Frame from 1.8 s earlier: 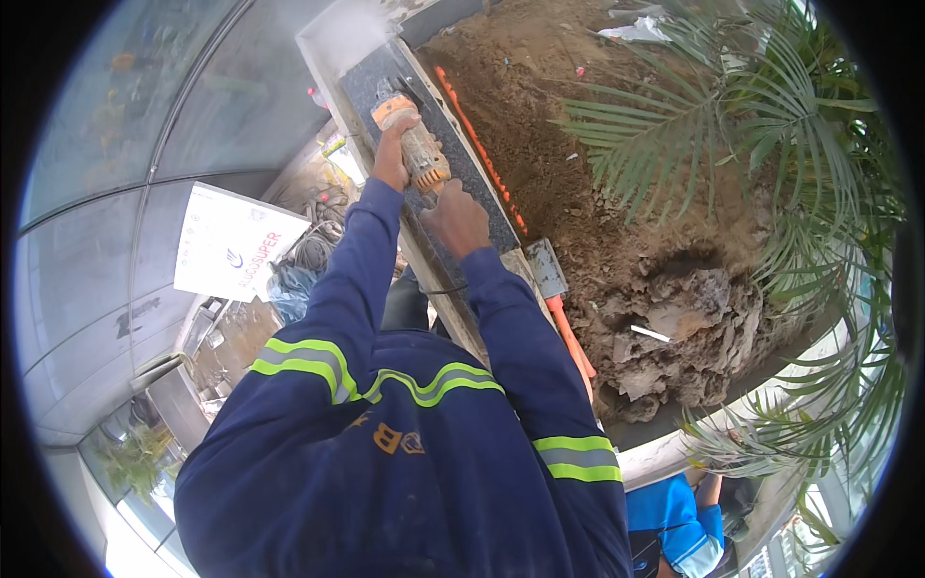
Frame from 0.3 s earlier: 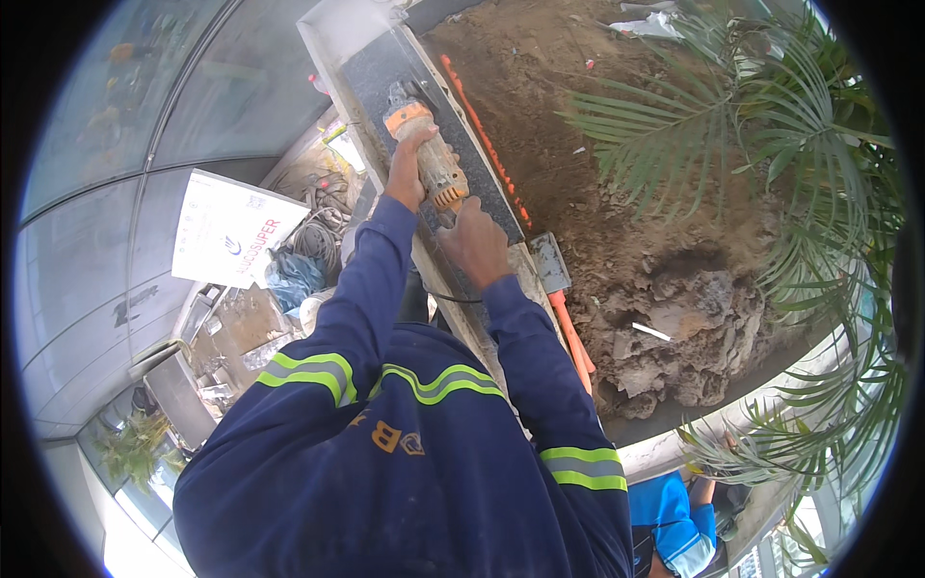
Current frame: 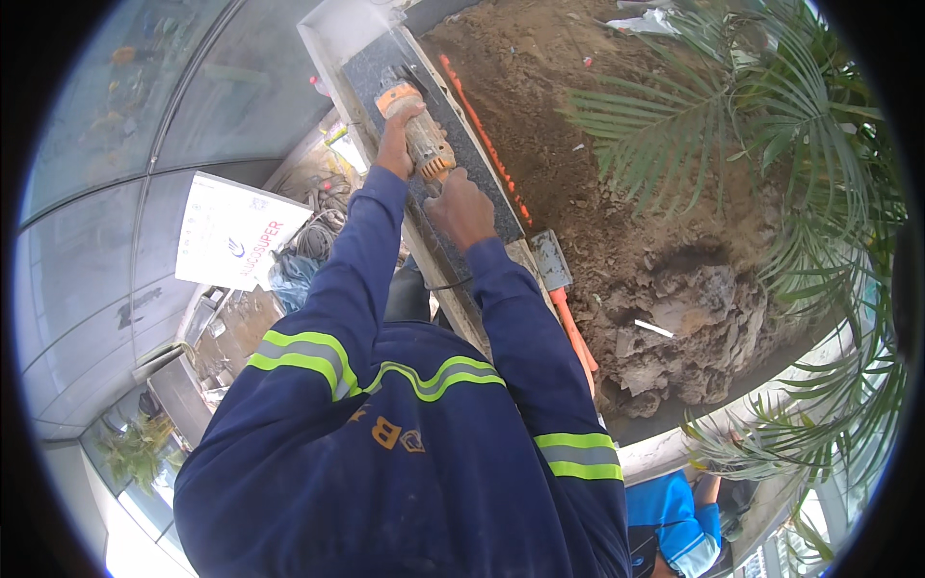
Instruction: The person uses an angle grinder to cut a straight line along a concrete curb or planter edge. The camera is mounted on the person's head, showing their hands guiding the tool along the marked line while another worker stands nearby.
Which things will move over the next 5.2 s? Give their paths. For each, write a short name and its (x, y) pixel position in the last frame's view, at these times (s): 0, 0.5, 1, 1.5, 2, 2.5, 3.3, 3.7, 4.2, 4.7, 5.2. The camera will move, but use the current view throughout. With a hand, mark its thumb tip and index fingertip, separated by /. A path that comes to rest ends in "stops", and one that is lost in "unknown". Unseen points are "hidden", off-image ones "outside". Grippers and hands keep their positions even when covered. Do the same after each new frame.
orange angle grinder: (419, 133) (433, 157) (421, 129) (437, 164) (425, 136) (441, 172) (431, 147) (441, 167) (437, 161) (446, 180) (433, 149)
left hand: (420, 107)/(423, 109) (435, 134)/(439, 135) (420, 106)/(424, 106) (439, 143)/(443, 144) (428, 112)/(429, 114) (445, 147)/(449, 151) (433, 121)/(437, 126) (445, 145)/(448, 150) (441, 138)/(444, 142) (449, 156)/(453, 157) (436, 127)/(440, 132)
right hand: (433, 201)/(456, 188) (448, 231)/(471, 221) (434, 199)/(456, 186) (452, 240)/(476, 231) (440, 207)/(461, 193) (455, 246)/(483, 235) (447, 218)/(469, 205) (455, 245)/(482, 232) (456, 237)/(479, 225) (462, 254)/(487, 242) (449, 221)/(474, 211)

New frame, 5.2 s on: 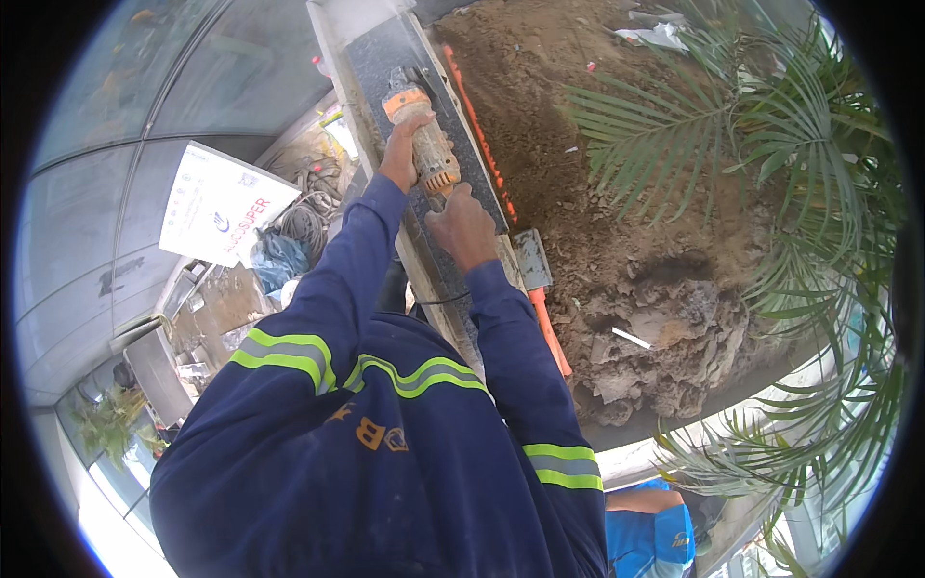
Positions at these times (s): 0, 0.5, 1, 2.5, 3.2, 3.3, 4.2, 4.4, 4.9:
orange angle grinder: (425, 137) (437, 174) (425, 136) (432, 152) (428, 143) (431, 151) stops
left hand: (431, 115)/(434, 120) (444, 149)/(445, 154) (430, 113)/(435, 121) (437, 131)/(438, 134) (434, 121)/(436, 121) (436, 129)/(438, 130) stops
right hand: (433, 210)/(460, 203) (445, 251)/(472, 239) (435, 212)/(460, 200) (442, 229)/(466, 219) (438, 216)/(459, 204) (440, 227)/(462, 214) (442, 231)/(465, 219) (439, 221)/(462, 210) (442, 229)/(465, 218)

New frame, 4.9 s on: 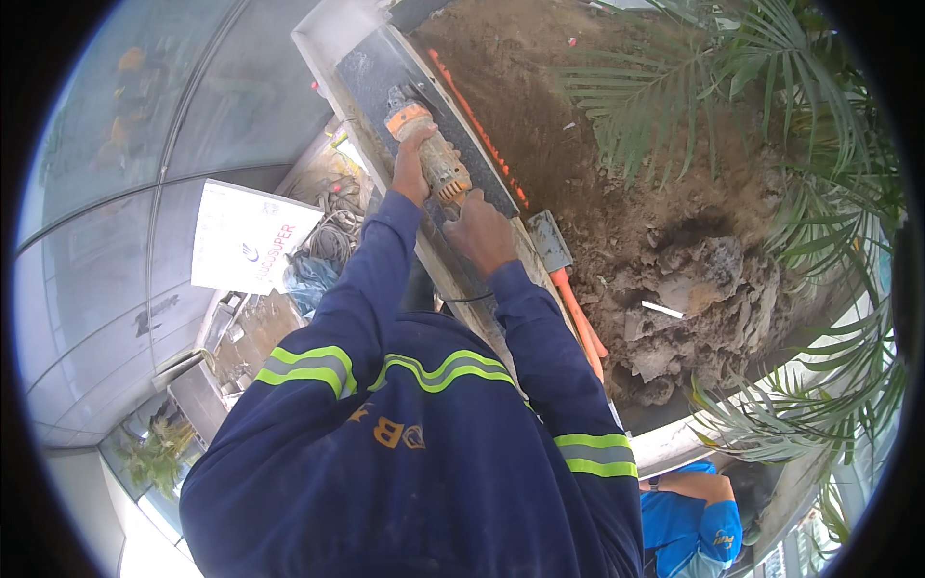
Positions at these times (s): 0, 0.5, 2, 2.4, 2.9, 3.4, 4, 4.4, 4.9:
orange angle grinder: (431, 152) (434, 157) (441, 170) (444, 181) (439, 163) (458, 202) (455, 194) (453, 189) (460, 213)
left hand: (433, 129)/(437, 131) (437, 134)/(441, 134) (445, 145)/(447, 148) (448, 158)/(452, 157) (440, 140)/(446, 140) (463, 179)/(467, 181) (458, 167)/(462, 168) (456, 164)/(462, 166) (466, 186)/(470, 187)
right hand: (454, 224)/(476, 211) (459, 229)/(479, 216) (465, 242)/(486, 228) (468, 252)/(489, 240) (467, 234)/(484, 222) (480, 276)/(504, 260) (477, 263)/(500, 247) (479, 261)/(500, 246) (481, 281)/(506, 262)

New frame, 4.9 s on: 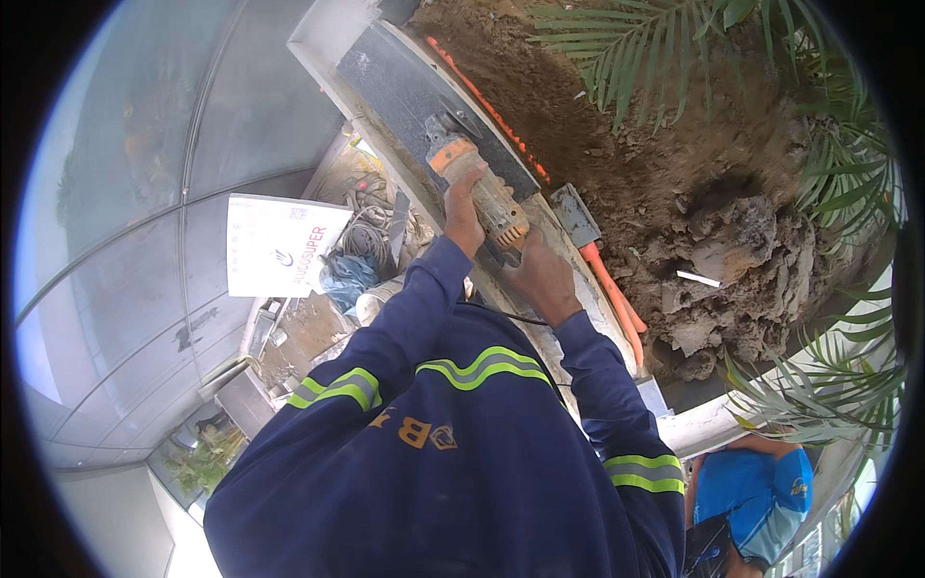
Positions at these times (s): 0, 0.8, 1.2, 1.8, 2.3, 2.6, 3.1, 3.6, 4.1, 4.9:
orange angle grinder: (478, 194) (479, 189) (453, 149) (472, 176) (489, 206) (470, 171) (501, 211) (486, 186) (482, 179) (476, 174)
left hand: (480, 166)/(486, 166) (480, 167)/(485, 164) (451, 125)/(457, 125) (468, 152)/(473, 146) (489, 184)/(493, 182) (467, 149)/(476, 149) (501, 186)/(502, 186) (486, 161)/(489, 163) (483, 156)/(485, 159) (476, 151)/(480, 154)
right hand: (506, 260)/(531, 239) (512, 265)/(532, 243) (487, 223)/(507, 204) (507, 250)/(523, 232) (513, 282)/(542, 254) (505, 244)/(525, 222) (525, 280)/(552, 265) (516, 251)/(536, 231) (514, 248)/(533, 227) (511, 241)/(529, 222)

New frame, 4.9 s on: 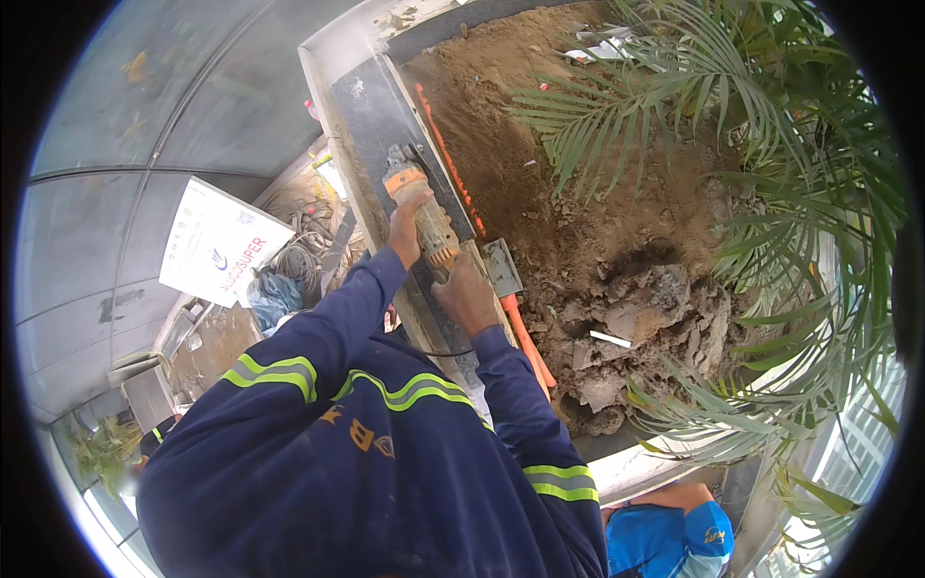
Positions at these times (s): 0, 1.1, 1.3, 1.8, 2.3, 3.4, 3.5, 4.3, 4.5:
orange angle grinder: (423, 215) (426, 237) (422, 212) (415, 198) (419, 205) (424, 218) (422, 218) (428, 229) (430, 236)
left hand: (429, 195)/(432, 199) (428, 213)/(431, 212) (423, 194)/(426, 191) (416, 177)/(421, 177) (422, 185)/(426, 183) (426, 197)/(430, 197) (426, 197)/(429, 197) (430, 208)/(433, 207) (433, 214)/(435, 213)
right hand: (442, 282)/(461, 268) (442, 305)/(462, 290) (437, 287)/(457, 273) (431, 268)/(448, 258) (435, 277)/(451, 265) (440, 290)/(457, 277) (441, 289)/(456, 277) (440, 301)/(461, 286) (441, 306)/(464, 292)

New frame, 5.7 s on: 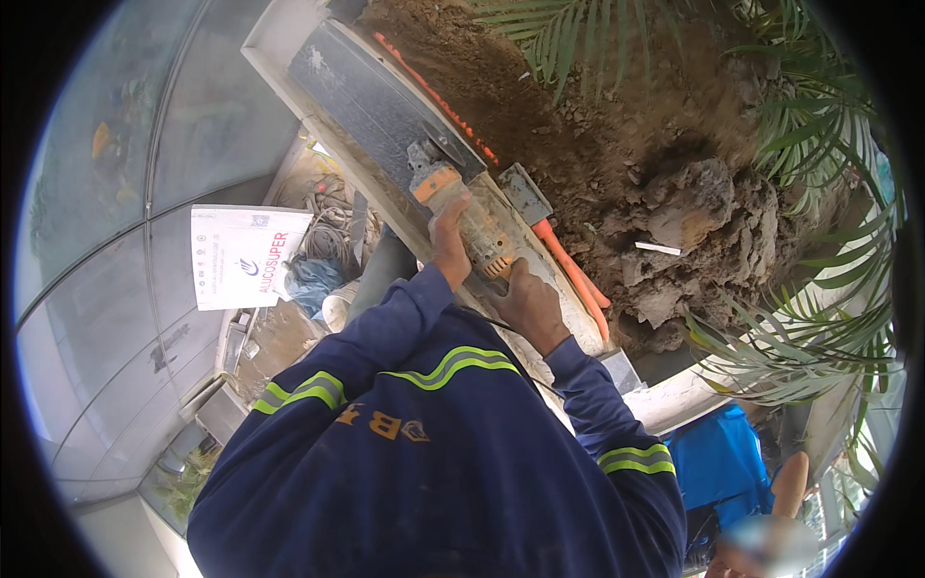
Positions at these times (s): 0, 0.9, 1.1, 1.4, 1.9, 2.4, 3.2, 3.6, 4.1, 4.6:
orange angle grinder: (464, 220) (464, 218) (445, 194) (470, 228) (475, 232) (484, 250) (445, 187) (457, 200) (434, 175) (440, 190)
left hand: (462, 196)/(470, 197) (462, 200)/(469, 197) (446, 176)/(453, 176) (470, 206)/(477, 203) (475, 214)/(482, 210) (487, 228)/(494, 225) (444, 169)/(450, 166) (450, 184)/(460, 178) (425, 156)/(431, 145) (435, 171)/(440, 159)
right hand: (487, 293)/(517, 275) (493, 296)/(517, 278) (481, 272)/(505, 254) (499, 304)/(523, 286) (505, 310)/(530, 293) (514, 328)/(538, 310) (484, 263)/(503, 243) (493, 276)/(512, 256) (471, 252)/(481, 224) (481, 265)/(495, 238)

